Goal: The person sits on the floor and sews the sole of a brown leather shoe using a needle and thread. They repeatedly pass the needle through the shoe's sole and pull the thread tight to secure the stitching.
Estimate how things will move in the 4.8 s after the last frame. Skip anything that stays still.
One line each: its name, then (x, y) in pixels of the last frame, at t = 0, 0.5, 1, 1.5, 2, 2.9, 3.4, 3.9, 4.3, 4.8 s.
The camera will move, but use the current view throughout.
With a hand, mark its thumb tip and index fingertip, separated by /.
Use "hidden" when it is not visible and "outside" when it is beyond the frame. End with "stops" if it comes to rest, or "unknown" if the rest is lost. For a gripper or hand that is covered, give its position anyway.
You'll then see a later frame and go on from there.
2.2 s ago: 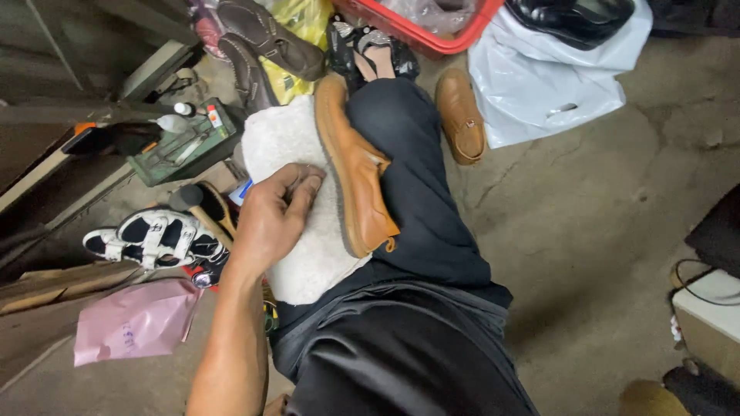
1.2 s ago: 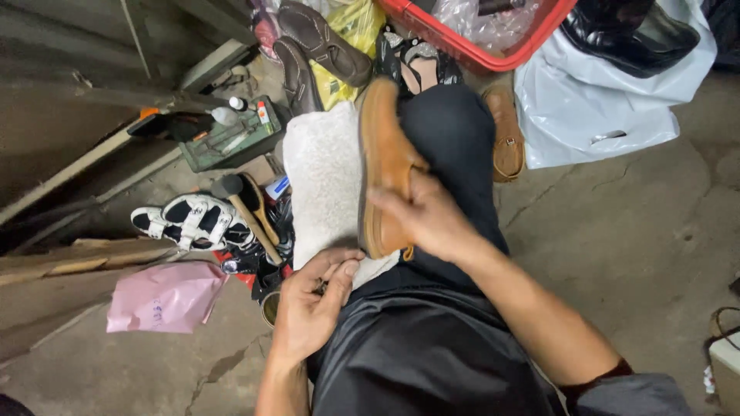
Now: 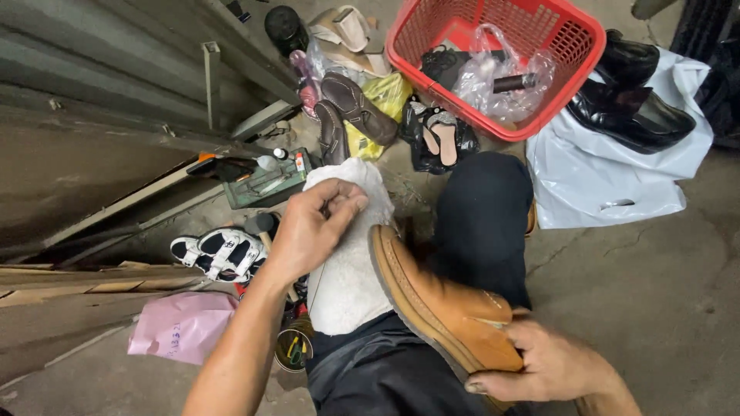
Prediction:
tan leather slip-on shoe: (449, 314) (451, 287) (533, 124) (604, 80) (510, 113) (431, 302) (436, 298) (449, 259) (497, 209) (585, 120)
dark sewing thread: hidden (321, 287) (350, 226) (310, 274) (336, 212) hidden hidden hidden (372, 204) (350, 233)
left hand: (363, 202)/(364, 205) (373, 199)/(375, 197) (303, 279)/(307, 272) (212, 300)/(210, 293) (444, 220)/(437, 180) (378, 200)/(367, 216) (392, 209)/(381, 225) (384, 209)/(386, 215) (335, 238)/(335, 246) (266, 299)/(269, 302)
right hand: (470, 381)/(511, 367) (458, 339)/(475, 319) (491, 158)/(501, 155) (564, 93)/(585, 81) (505, 126)/(516, 107) (455, 366)/(498, 350) (454, 360)/(501, 358) (444, 314)/(497, 321) (478, 246)/(500, 205) (547, 144)/(558, 139)

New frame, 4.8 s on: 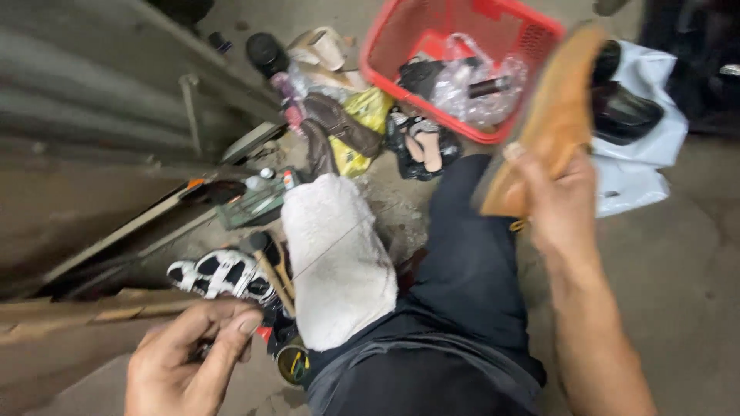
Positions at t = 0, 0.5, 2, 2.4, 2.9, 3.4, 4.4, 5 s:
tan leather slip-on shoe: (549, 121) (572, 107) (442, 224) (427, 159) (404, 271) (410, 265) (409, 258) (444, 181)
stitching awl needle: hidden hidden hidden hidden hidden hidden (346, 306) (376, 354)
dark sewing thread: (330, 247) (315, 263) hidden hidden (341, 277) (343, 271) (346, 201) (411, 293)
left hand: (250, 318)/(254, 321) (220, 340)/(228, 339) (91, 337)/(74, 331) (401, 324)/(422, 284) (254, 329)/(267, 322) (256, 308)/(266, 302) (372, 294)/(378, 288) (397, 332)/(406, 317)
right hand: (513, 147)/(524, 142) (554, 101)/(579, 76) (481, 265)/(456, 225) (424, 197)/(418, 182) (426, 289)/(421, 285) (437, 286)/(420, 269) (465, 306)/(459, 302) (438, 223)/(438, 224)

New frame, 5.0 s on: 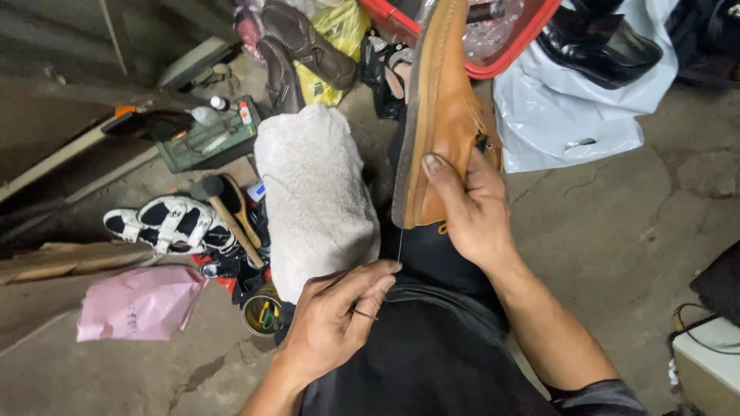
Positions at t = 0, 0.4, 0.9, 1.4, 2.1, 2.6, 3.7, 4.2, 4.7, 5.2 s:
tan leather slip-on shoe: (439, 116) (460, 113) (419, 191) (421, 273) (439, 185) (458, 104) (439, 187) (487, 67) (398, 211) (393, 219)
stitching awl needle: (361, 312) (364, 287) hidden hidden hidden hidden hidden hidden hidden hidden
dark sewing thread: (400, 245) (410, 233) (293, 197) (265, 187) (339, 172) (346, 276) hidden hidden hidden (298, 208)
left hand: (385, 288)/(394, 271) (395, 268)/(404, 253) (373, 224)/(381, 227) (345, 190)/(358, 196) (308, 213)/(311, 220) (299, 359)/(304, 352) (2, 349)/outside (417, 257)/(423, 205) unknown
right hand: (433, 165)/(431, 167) (450, 159)/(444, 149) (438, 254)/(436, 224) (454, 332)/(443, 305) (428, 228)/(436, 231) (437, 129)/(446, 116) (473, 225)/(460, 209) (492, 119)/(494, 94) (400, 241)/(389, 232) (416, 235)/(424, 258)

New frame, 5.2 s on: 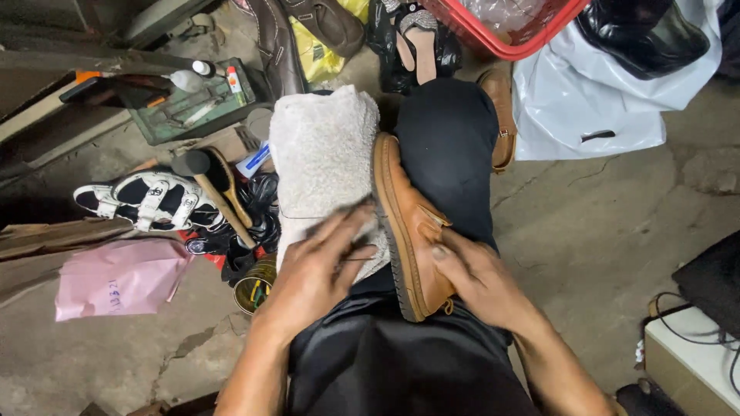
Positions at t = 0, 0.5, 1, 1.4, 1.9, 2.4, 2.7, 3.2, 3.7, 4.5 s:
tan leather slip-on shoe: (409, 229) (419, 226) (408, 222) (400, 196) (396, 192) (398, 194) (398, 193) (396, 191) stops
stitching awl needle: hidden hidden (350, 231) (365, 224) (361, 214) (363, 216) (364, 216) (363, 212) (362, 210) hidden
dark sewing thread: (306, 217) (310, 218) (355, 202) (355, 202) (355, 202) (355, 202) (355, 202) (355, 202) (355, 202) hidden
left hand: (369, 250)/(369, 212) (381, 236)/(387, 222) (340, 270)/(340, 234) (340, 261)/(354, 235) (330, 250)/(350, 222) (331, 258)/(354, 220) (333, 259)/(356, 224) (329, 258)/(358, 214) (320, 273)/(361, 214) (342, 237)/(374, 203)
right hand: (434, 248)/(439, 270) (466, 291)/(485, 302) (408, 266)/(432, 275) (396, 244)/(401, 226) (385, 242)/(389, 238) (386, 236)/(422, 257) (389, 236)/(421, 258) (386, 233)/(408, 252) (381, 233)/(411, 254) (381, 226)/(392, 244)

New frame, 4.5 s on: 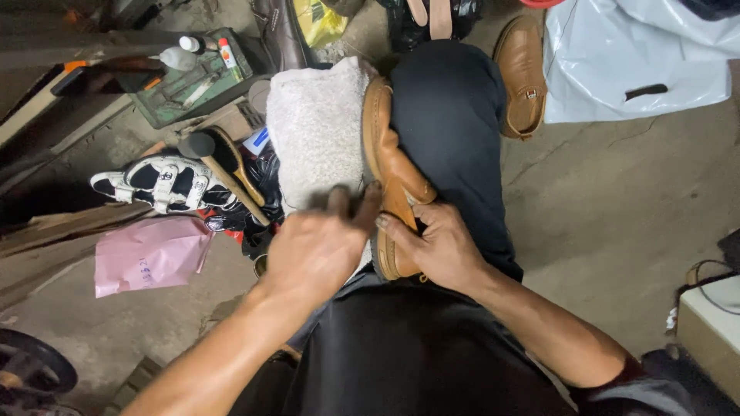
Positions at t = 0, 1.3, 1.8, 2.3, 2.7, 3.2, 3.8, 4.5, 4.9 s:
tan leather slip-on shoe: (395, 179) (392, 191) (396, 187) (398, 187) (406, 194) (406, 194) (426, 180) (418, 164) (431, 160)
stitching awl needle: hidden hidden hidden (313, 200) (309, 226) (333, 226) (308, 233) (321, 238) (345, 242)
dark sewing thread: hidden hidden hidden (346, 188) (347, 197) (364, 195) (359, 194) (353, 193) (373, 190)
left hand: (342, 233)/(376, 193) (346, 205)/(354, 204) (348, 198)/(350, 205) (330, 217)/(275, 186) (336, 240)/(292, 242) (351, 218)/(351, 188) (345, 223)/(357, 220) (343, 214)/(336, 244) (348, 218)/(357, 213)
right hand: (384, 219)/(396, 237) (413, 218)/(407, 218) (420, 220)/(415, 214) (422, 226)/(412, 204) (489, 260)/(473, 260) (441, 274)/(441, 251) (418, 242)/(424, 228) (409, 233)/(413, 231) (417, 234)/(423, 232)

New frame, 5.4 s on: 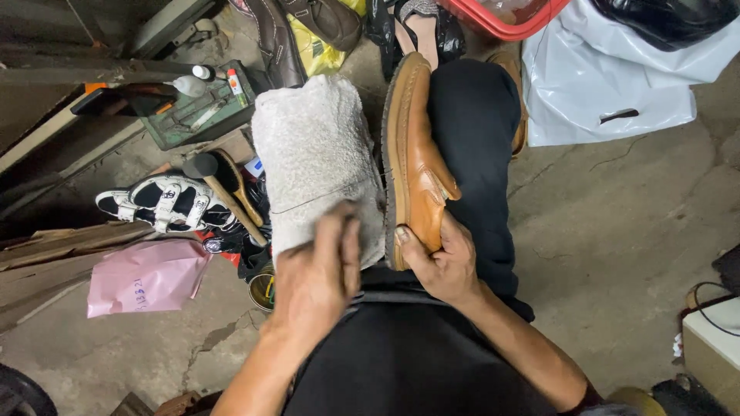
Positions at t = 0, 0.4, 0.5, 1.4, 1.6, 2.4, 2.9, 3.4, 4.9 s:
tan leather slip-on shoe: (416, 162) (421, 164) (422, 164) (418, 162) (406, 159) (394, 168) (394, 168) (394, 168) (391, 158)
stitching awl needle: (354, 235) (369, 235) (369, 236) (364, 202) (295, 242) hidden hidden (341, 211) (356, 191)
dark sewing thread: (324, 196) (377, 179) (378, 179) (377, 183) (361, 177) (341, 201) (351, 168) (374, 175) (343, 167)
left hand: (354, 232)/(358, 223) (361, 204)/(354, 181) (365, 211)/(354, 201) (368, 197)/(370, 186) (338, 225)/(345, 218) (116, 393)/(85, 386) (357, 196)/(338, 149) (363, 187)/(374, 182) (325, 233)/(348, 197)
right hand: (402, 232)/(409, 225) (405, 228)/(416, 208) (406, 228)/(417, 208) (405, 228)/(418, 186) (397, 213)/(402, 209) (510, 221)/(515, 241) (545, 226)/(513, 258) (554, 215)/(543, 233) (380, 218)/(384, 195)

